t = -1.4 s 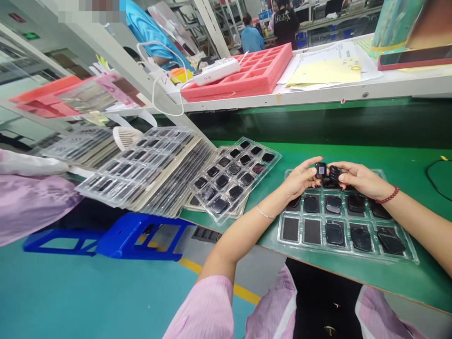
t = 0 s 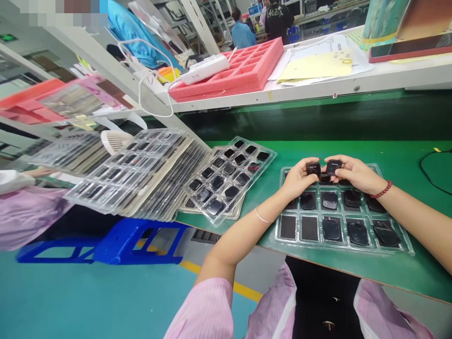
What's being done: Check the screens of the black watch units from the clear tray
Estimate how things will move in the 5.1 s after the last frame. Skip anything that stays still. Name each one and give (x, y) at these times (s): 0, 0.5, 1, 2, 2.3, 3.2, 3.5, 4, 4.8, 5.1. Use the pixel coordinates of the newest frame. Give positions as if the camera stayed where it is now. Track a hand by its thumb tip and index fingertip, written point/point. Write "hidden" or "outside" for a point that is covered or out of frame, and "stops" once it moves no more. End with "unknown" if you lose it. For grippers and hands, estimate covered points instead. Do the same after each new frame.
black watch unit: (313, 169) (313, 171) (290, 230) (289, 226) stops
black watch unit: (333, 168) (333, 171) (310, 226) stops
black watch unit: (332, 230) (332, 230) (330, 208) (327, 169) (321, 171) (322, 170) (321, 171) (320, 169) (321, 174) (320, 174)
black watch unit: (357, 232) (357, 232) (352, 213) (341, 179) (342, 172) (342, 168) (338, 170) (339, 168) (341, 174) (341, 175)
left hand: (318, 177)/(319, 160) (318, 174)/(318, 164) (298, 209)/(300, 211) (334, 173)/(333, 168) (327, 173)/(327, 168) (324, 171)/(325, 157) (330, 175)/(324, 159) (322, 172)/(323, 161) (324, 174)/(326, 167) (327, 176)/(327, 169)
right hand: (332, 174)/(324, 161) (331, 174)/(325, 167) (314, 219)/(313, 216) (338, 187)/(342, 180) (335, 173)/(337, 170) (341, 172)/(335, 156) (338, 174)/(332, 159) (338, 171)/(331, 161) (338, 174)/(332, 169) (336, 176)/(331, 170)

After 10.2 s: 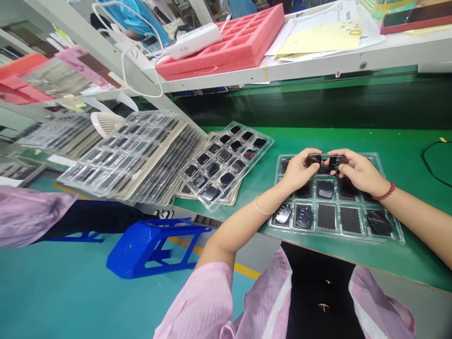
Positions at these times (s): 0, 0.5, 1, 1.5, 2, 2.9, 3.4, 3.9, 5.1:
right hand: (336, 169)/(326, 156) (336, 171)/(325, 158) (336, 172)/(326, 157) (334, 173)/(324, 158) (335, 171)/(325, 157) (336, 174)/(324, 159) (336, 175)/(325, 159) (334, 175)/(323, 161) (333, 166)/(324, 165)

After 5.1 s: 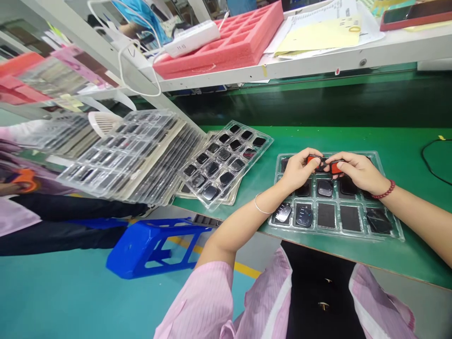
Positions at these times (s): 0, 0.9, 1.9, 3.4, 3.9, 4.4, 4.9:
black watch unit: (314, 161) (317, 161) (315, 161) (317, 161) (315, 159) (315, 159) (311, 152)
black watch unit: (337, 168) (341, 168) (338, 168) (336, 164) (335, 163) (335, 164) (340, 151)
left hand: (320, 160)/(321, 158) (315, 157)/(322, 153) (319, 164)/(323, 153) (314, 171)/(324, 152) (320, 168)/(321, 149) (316, 169)/(322, 150) (320, 165)/(315, 143)
right hand: (333, 165)/(324, 164) (331, 171)/(328, 169) (332, 171)/(327, 166) (334, 174)/(326, 161) (335, 173)/(326, 158) (337, 173)/(324, 158) (337, 166)/(334, 142)

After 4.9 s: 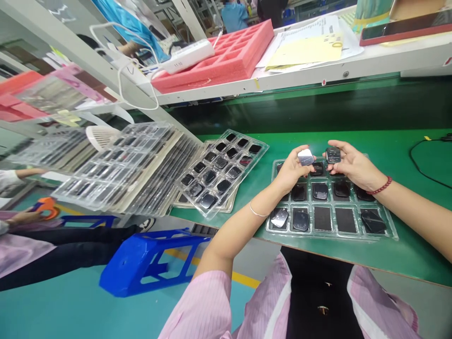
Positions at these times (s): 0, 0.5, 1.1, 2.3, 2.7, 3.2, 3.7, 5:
black watch unit: (305, 156) (298, 150) (309, 159) (311, 165) stops
black watch unit: (333, 154) (343, 145) (329, 162) (329, 167) stops
left hand: (314, 169)/(308, 147) (289, 146)/(311, 154) (312, 174)/(313, 151) (312, 171)/(317, 157) stops
right hand: (330, 169)/(326, 146) (351, 136)/(329, 152) (327, 173)/(322, 155) (326, 174)/(320, 163) (325, 175)/(320, 164) stops

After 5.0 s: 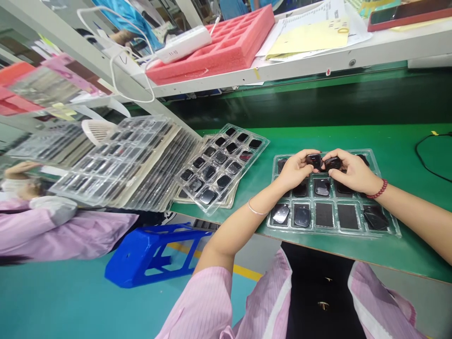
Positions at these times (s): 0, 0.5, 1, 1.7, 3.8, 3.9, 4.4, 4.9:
black watch unit: (314, 161) (316, 164) hidden (314, 158) (312, 148) (313, 148) (307, 159) (307, 157)
black watch unit: (333, 164) (336, 162) (332, 161) hidden (437, 158) (361, 142) (332, 160) (334, 161)
left hand: (314, 169)/(320, 154) (309, 184)/(324, 156) unknown
right hand: (329, 173)/(324, 163) (329, 171)/(325, 160) (334, 154)/(324, 152) unknown

